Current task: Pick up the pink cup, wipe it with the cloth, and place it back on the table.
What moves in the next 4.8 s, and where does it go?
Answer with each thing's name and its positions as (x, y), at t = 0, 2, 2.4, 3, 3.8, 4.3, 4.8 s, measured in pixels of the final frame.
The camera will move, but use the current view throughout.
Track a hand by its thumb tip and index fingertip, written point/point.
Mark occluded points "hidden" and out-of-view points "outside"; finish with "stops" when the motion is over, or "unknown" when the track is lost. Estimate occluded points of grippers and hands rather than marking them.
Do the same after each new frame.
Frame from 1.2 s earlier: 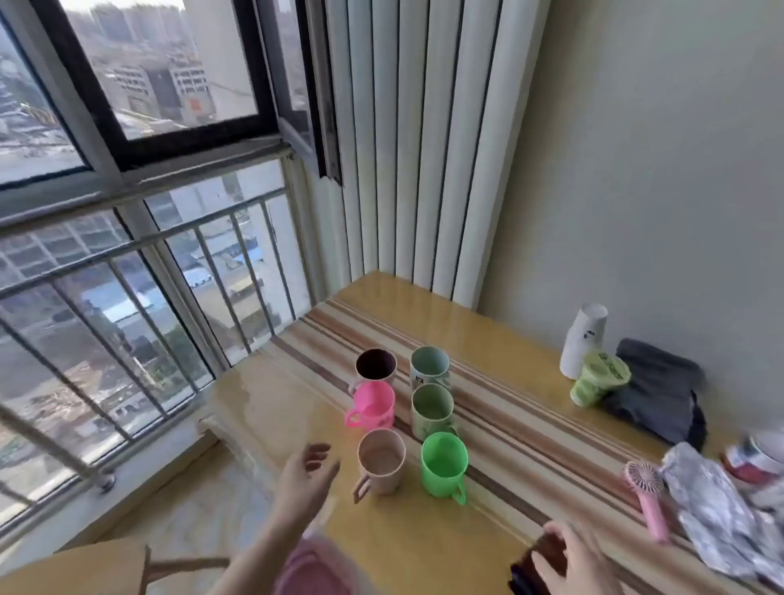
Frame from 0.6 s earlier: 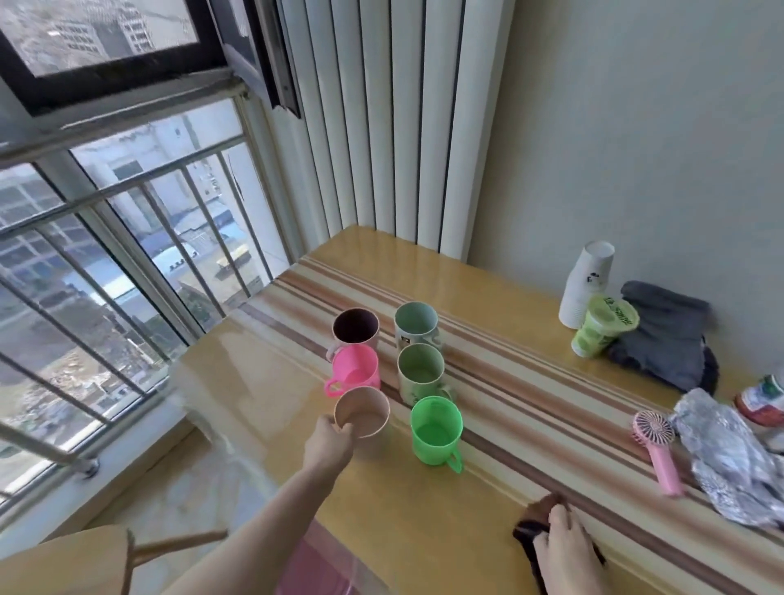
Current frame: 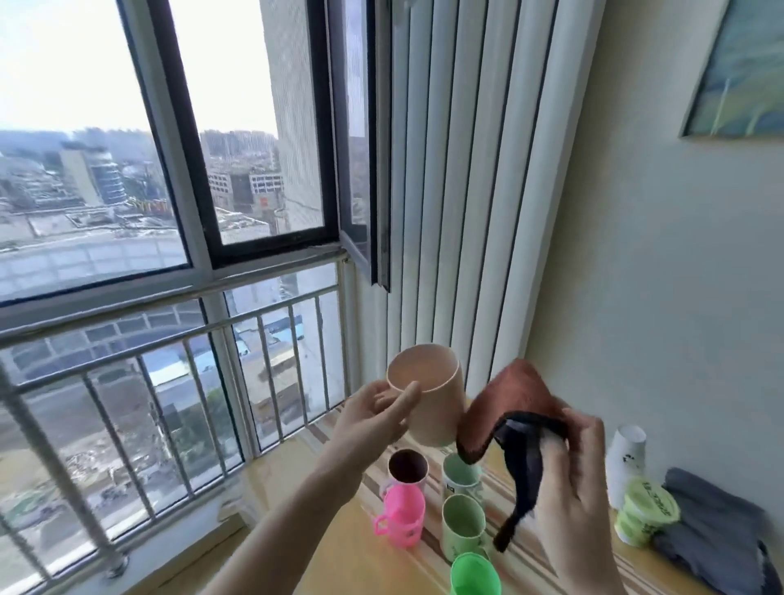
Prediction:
pale pink HOPE mug: (429, 393) (479, 362) (458, 359) (450, 368) (488, 378) (485, 385) (469, 393)
reddish-brown cloth with black trim: (512, 423) hidden hidden (536, 393) (559, 375) (542, 395) (490, 475)
left hand: (421, 385)/(415, 397) (497, 380)/(455, 331) (481, 361)/(460, 339) (475, 345)/(432, 326) (475, 341)/(508, 352) (480, 352)/(505, 362) (484, 398)/(466, 365)

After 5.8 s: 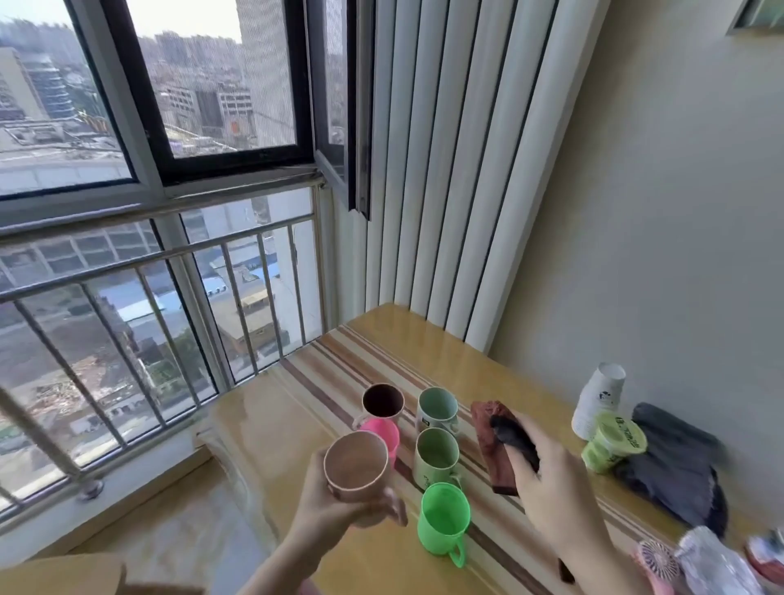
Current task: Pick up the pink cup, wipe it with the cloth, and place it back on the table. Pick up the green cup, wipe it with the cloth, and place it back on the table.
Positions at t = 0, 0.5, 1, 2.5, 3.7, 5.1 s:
pale pink HOPE mug: (358, 475) (363, 522) (375, 531) (381, 522) stops
bright green plastic cup: (443, 519) (443, 519) (443, 519) (460, 486) (522, 315) (477, 243)
reddish-brown cloth with black trim: (500, 444) (490, 533) (530, 528) (537, 490) (528, 327) (509, 288)
left hand: (393, 516)/(351, 455) (393, 562)/(354, 507) (387, 578)/(345, 490) (464, 481)/(465, 499) (462, 285)/(425, 260) (458, 246)/(453, 242)
right hand: (504, 443)/(490, 414) (478, 520)/(490, 496) (510, 509)/(530, 488) (538, 480)/(539, 469) (496, 347)/(526, 240) (494, 290)/(528, 196)

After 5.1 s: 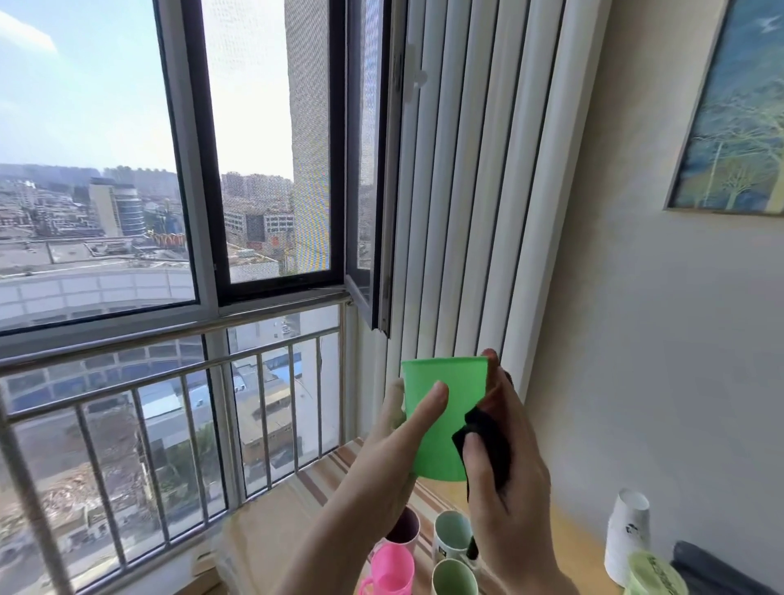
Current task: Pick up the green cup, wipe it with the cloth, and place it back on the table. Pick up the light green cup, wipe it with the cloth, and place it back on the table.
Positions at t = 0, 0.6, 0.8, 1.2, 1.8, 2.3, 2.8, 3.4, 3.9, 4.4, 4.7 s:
bright green plastic cup: (445, 417) (440, 414) (444, 418) (445, 413) (463, 399) (432, 426) (460, 476) outside outside outside outside
light green SMILE mug: (454, 579) (454, 579) (454, 579) (454, 579) (454, 579) (454, 579) (454, 579) (454, 579) (454, 579) outside (454, 582)
reddish-brown cloth with black trim: (485, 429) (519, 415) (505, 417) (519, 434) (493, 480) (485, 472) (517, 476) outside outside outside outside
left hand: (449, 396)/(450, 385) (432, 386)/(443, 382) (465, 407)/(454, 380) (443, 385)/(456, 388) (453, 380)/(458, 377) (452, 413)/(419, 401) (489, 470)/(442, 443) outside outside outside outside
right hand: (474, 430)/(495, 363) (508, 408)/(516, 358) (488, 431)/(507, 369) (527, 420)/(486, 405) (508, 451)/(475, 425) (462, 484)/(482, 426) (520, 509)/(515, 441) outside outside outside outside/(575, 594)

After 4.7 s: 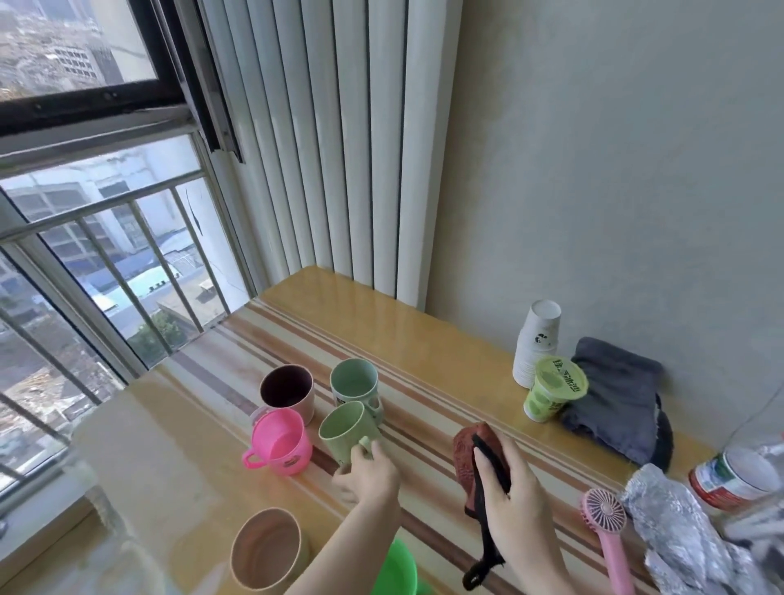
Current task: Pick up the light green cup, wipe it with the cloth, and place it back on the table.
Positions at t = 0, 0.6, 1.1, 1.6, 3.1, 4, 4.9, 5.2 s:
light green SMILE mug: (349, 434) (193, 301) (94, 334) (53, 255) (139, 201) (120, 206) (224, 272) (289, 316)
reddish-brown cloth with black trim: (479, 466) (253, 356) (172, 352) (83, 409) (279, 346) (278, 305) (314, 326) (424, 370)
left hand: (371, 444)/(373, 447) (148, 266)/(256, 314) outside/(163, 288) unknown
right hand: (474, 451)/(472, 430) (204, 420)/(215, 306) (58, 414)/(157, 177) outside/(84, 195) (236, 399)/(229, 222) (229, 292)/(270, 150) (305, 391)/(263, 243) (437, 418)/(419, 321)

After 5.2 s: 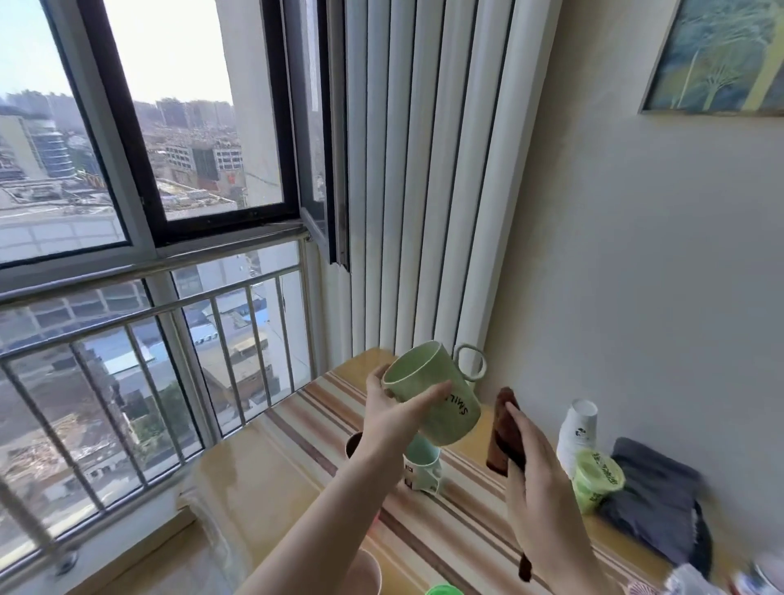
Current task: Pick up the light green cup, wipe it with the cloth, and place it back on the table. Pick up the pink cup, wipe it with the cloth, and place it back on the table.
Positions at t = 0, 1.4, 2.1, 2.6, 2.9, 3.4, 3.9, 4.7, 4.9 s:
light green SMILE mug: (432, 393) (474, 532) stops
hot pink plastic cup: (366, 503) (366, 503) (360, 496) (370, 398) (377, 354) (422, 367) (416, 363) (407, 347) (391, 342)
reddish-brown cloth with black trim: (505, 434) (500, 498) (441, 492) (396, 402) (410, 366) (469, 379) (462, 376) (460, 359) (462, 387)
left hand: (453, 390)/(404, 366) (415, 491)/(401, 458) (344, 496)/(343, 501) (360, 368)/(380, 386) (373, 318)/(402, 338) (445, 356)/(388, 329) (428, 325)/(424, 320) (466, 332)/(413, 304) (425, 318)/(395, 302)
right hand: (512, 468)/(503, 403) (499, 467)/(495, 474) (440, 454)/(437, 468) (376, 411)/(381, 368) (378, 390)/(399, 324) (452, 362)/(474, 299) (447, 378)/(475, 299) (459, 362)/(466, 295) (471, 387)/(451, 341)

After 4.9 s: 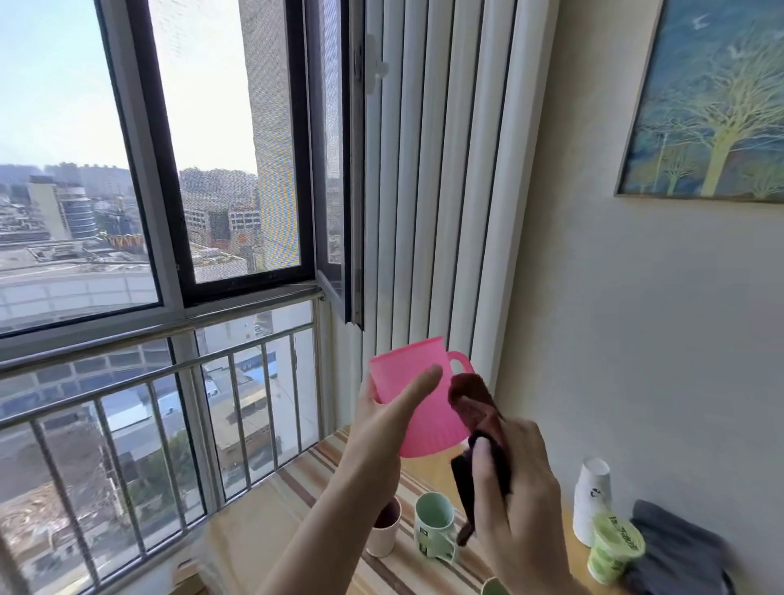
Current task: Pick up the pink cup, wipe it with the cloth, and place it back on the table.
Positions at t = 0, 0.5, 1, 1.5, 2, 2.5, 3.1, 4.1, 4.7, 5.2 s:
hot pink plastic cup: (419, 397) (431, 410) (427, 390) (417, 390) (418, 409) (445, 436) (440, 567) (427, 570) (427, 570) hidden
pink mug with dark interior: (385, 528) (385, 528) (385, 528) (385, 528) (385, 528) (385, 528) (385, 528) (379, 521) (407, 424) (418, 377)
reddish-brown cloth with black trim: (479, 436) (484, 397) (469, 427) (466, 419) (471, 469) (476, 511) (516, 566) (465, 544) (451, 395) (458, 357)
left hand: (446, 378)/(417, 364) (468, 393)/(430, 367) (425, 355)/(439, 363) (415, 354)/(421, 375) (445, 384)/(396, 380) (459, 417)/(426, 412) (461, 594)/(429, 543) (363, 531)/(357, 546) (377, 376)/(395, 403) (368, 320)/(383, 367)
right hand: (487, 434)/(468, 397) (478, 392)/(475, 356) (462, 421)/(439, 389) (453, 444)/(474, 375) (495, 437)/(465, 424) (500, 459)/(484, 449) (515, 537)/(515, 515) (465, 516)/(469, 506) (426, 417)/(446, 366) (444, 373)/(453, 310)

